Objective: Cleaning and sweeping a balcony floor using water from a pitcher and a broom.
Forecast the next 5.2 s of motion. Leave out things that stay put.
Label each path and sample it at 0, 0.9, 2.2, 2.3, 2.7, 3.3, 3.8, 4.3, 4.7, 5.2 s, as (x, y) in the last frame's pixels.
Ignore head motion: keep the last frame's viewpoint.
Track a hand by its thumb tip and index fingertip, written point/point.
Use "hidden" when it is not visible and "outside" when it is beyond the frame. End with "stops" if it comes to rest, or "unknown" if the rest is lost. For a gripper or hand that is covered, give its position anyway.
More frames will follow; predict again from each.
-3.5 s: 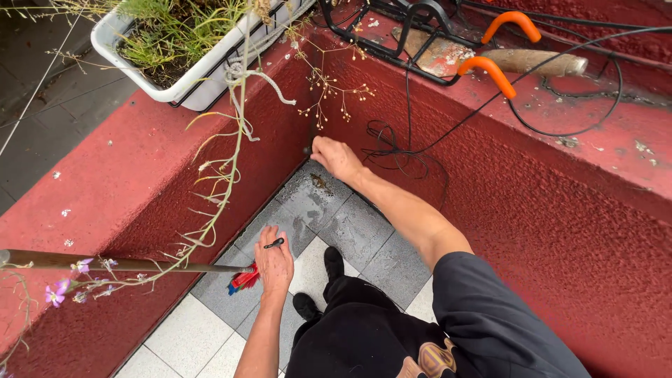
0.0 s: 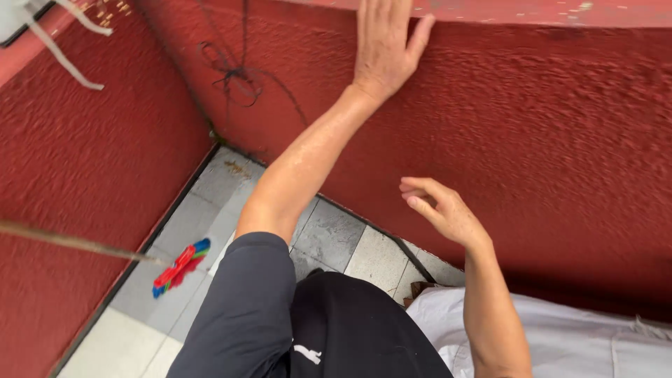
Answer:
broom with wooden handle and multicolored bristles: (94, 248) (64, 239) (142, 300) (150, 270) (149, 236) (179, 247) (262, 207) (265, 219) (262, 216) (344, 290)
right hand: (409, 200)/(404, 182) (172, 245)/(167, 232) (88, 288)/(91, 295) (90, 274)/(91, 281) (43, 251)/(29, 234) (156, 223)/(161, 237) (315, 228)/(308, 238) (316, 252)/(313, 257) (315, 251)/(309, 257) (375, 376)/(362, 377)

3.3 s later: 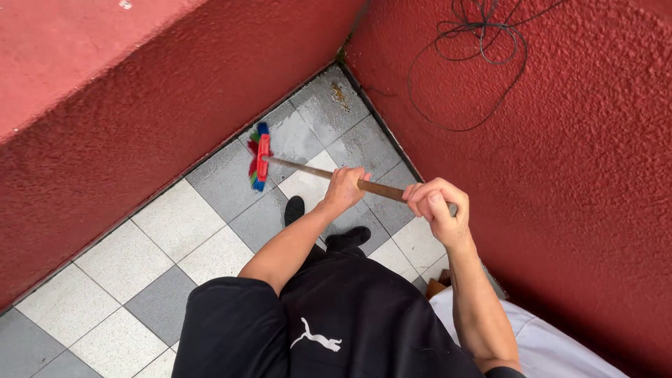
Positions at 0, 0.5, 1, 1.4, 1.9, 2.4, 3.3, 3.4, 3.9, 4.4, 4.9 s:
broom with wooden handle and multicolored bristles: (320, 173) (448, 164) (469, 186) (471, 185) (493, 283) (403, 331) outside outside outside outside outside
left hand: (367, 176)/(357, 183) (418, 196)/(422, 195) (426, 215)/(429, 214) (421, 211)/(413, 207) (438, 312)/(438, 310) (356, 361)/(356, 357) outside outside (320, 369)/(322, 371) (332, 377)/(339, 370) outside
right hand: (429, 193)/(414, 203) (510, 238)/(495, 242) (515, 266)/(502, 265) (491, 254)/(479, 255) outside outside outside outside outside outside outside

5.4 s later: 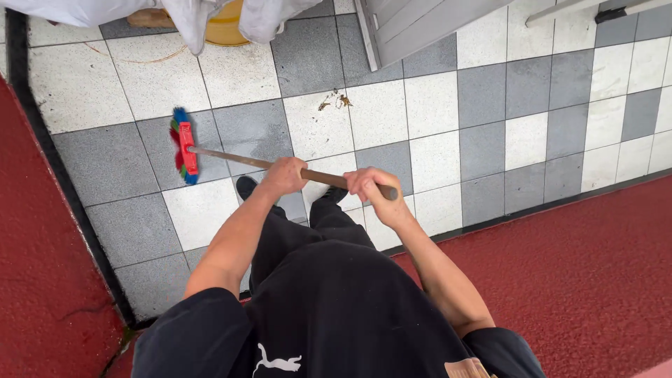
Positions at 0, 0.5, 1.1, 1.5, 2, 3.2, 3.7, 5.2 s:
broom with wooden handle and multicolored bristles: (260, 164) (495, 142) (505, 216) (512, 143) (520, 124) (609, 157) (606, 218) outside
left hand: (308, 177)/(307, 174) (490, 165)/(474, 163) (468, 275)/(464, 264) (467, 190)/(473, 186) (471, 169)/(469, 169) (543, 187)/(558, 190) (554, 250)/(548, 243) outside
right hand: (362, 179)/(358, 192) (515, 202)/(525, 204) (627, 353)/(615, 332) (568, 242)/(561, 236) (562, 209)/(556, 202) (608, 208)/(606, 204) outside outside

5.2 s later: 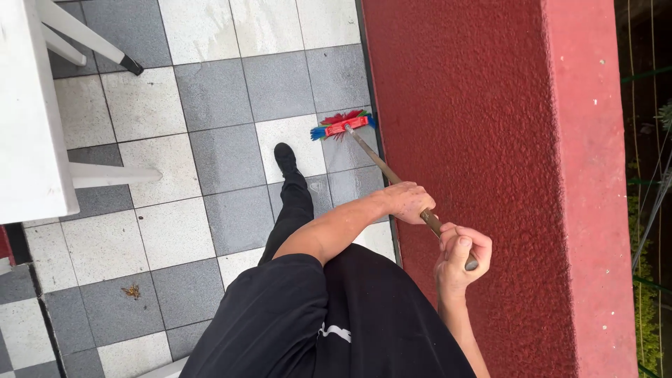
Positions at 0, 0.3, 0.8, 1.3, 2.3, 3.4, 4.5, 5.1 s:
broom with wooden handle and multicolored bristles: (386, 170) (307, 49) (112, 43) (170, 8) outside outside outside outside
left hand: (432, 223)/(416, 215) (383, 85)/(365, 91) (216, 48)/(206, 68) (224, 21)/(224, 32) outside outside outside outside
right hand: (464, 240)/(461, 233) (371, 68)/(374, 53) outside outside outside outside outside outside

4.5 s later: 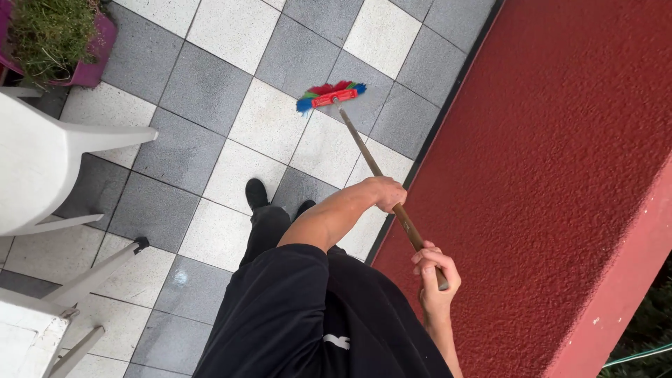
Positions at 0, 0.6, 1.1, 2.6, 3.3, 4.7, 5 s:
broom with wooden handle and multicolored bristles: (373, 166) outside (453, 96) outside outside outside outside
left hand: (391, 210)/(389, 207) (368, 48)/(374, 32) (454, 171)/(448, 165) outside outside outside outside
right hand: (424, 262)/(424, 252) (375, 24)/(373, 23) (564, 163)/(546, 159) outside outside outside outside

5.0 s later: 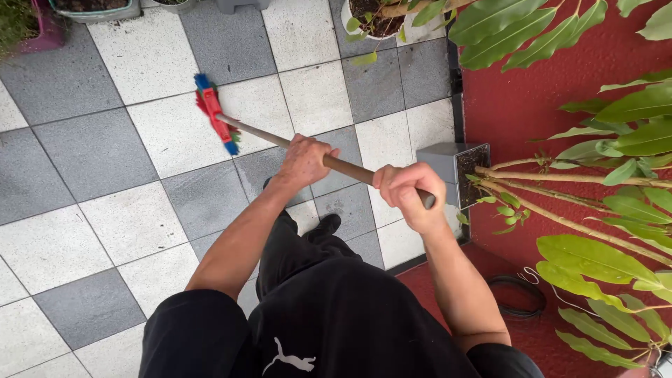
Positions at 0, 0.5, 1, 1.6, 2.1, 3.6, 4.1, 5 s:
broom with wooden handle and multicolored bristles: (277, 140) (279, 111) (328, 80) (253, 203) (499, 145) (503, 175) (498, 187) (227, 333)
left hand: (339, 156)/(328, 163) (333, 122)/(331, 123) (382, 98)/(375, 98) (286, 205)/(280, 205) (486, 157)/(473, 161) (504, 184)/(488, 187) (515, 189)/(497, 191) (262, 294)/(254, 299)
right hand: (399, 190)/(397, 189) (404, 119)/(394, 126) (444, 106)/(437, 88) (332, 215)/(326, 218) (554, 204)/(557, 210) (570, 223)/(565, 227) (607, 273)/(608, 251) (293, 364)/(290, 359)

